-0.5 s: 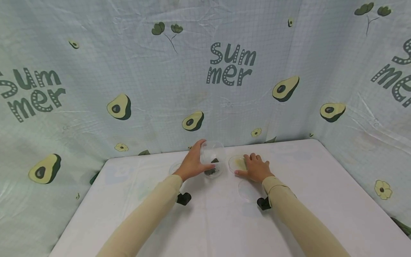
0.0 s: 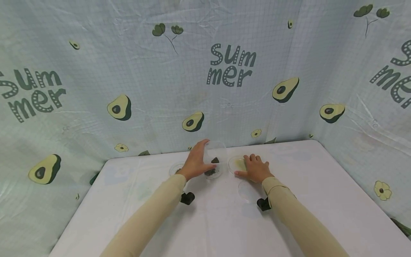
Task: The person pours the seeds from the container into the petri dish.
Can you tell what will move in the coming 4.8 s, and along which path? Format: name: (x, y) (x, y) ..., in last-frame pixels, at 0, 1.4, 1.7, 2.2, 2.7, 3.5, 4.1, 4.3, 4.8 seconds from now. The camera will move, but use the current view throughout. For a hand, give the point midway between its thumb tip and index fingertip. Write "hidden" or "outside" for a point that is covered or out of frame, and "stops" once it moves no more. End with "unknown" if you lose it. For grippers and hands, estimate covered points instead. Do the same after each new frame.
clear plastic container: (215, 156) (222, 154) (225, 155) (228, 155) (230, 155) (232, 155) stops
left hand: (210, 153) (219, 151) (222, 152) (226, 152) (228, 154) (230, 153) (232, 153) stops

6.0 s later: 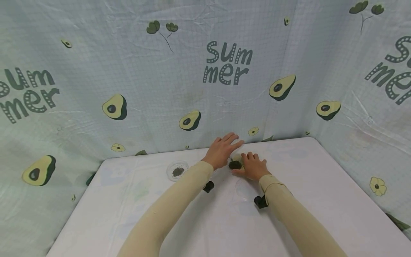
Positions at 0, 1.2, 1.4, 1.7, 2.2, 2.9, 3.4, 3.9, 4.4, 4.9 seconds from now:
clear plastic container: (232, 152) (224, 152) (222, 152) (218, 153) (210, 153) (202, 155) (196, 158) (187, 161) (182, 163) (179, 169)
left hand: (233, 149) (223, 148) (222, 150) (218, 151) (211, 151) (201, 153) (195, 155) (187, 159) (180, 163) (176, 168)
right hand: (235, 163) (235, 163) (235, 162) (238, 160) (240, 162) (239, 164) (240, 166) (242, 172) (243, 180) (243, 188)

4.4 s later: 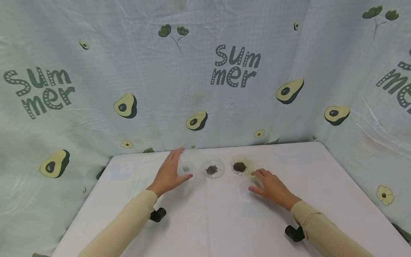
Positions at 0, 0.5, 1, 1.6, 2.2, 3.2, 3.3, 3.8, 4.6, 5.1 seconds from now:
clear plastic container: (188, 163) (185, 168) (179, 173) (171, 178) (165, 182) stops
clear petri dish lid: (251, 188) (251, 188) (251, 190) (249, 188) (247, 183) (244, 172) (244, 171) (242, 168) (241, 167) (241, 165)
left hand: (186, 162) (182, 167) (175, 171) (168, 176) (162, 180) (158, 181) stops
right hand: (248, 181) (247, 189) (247, 191) (244, 188) (242, 181) (240, 172) (240, 172) (239, 169) (236, 167) (236, 165)

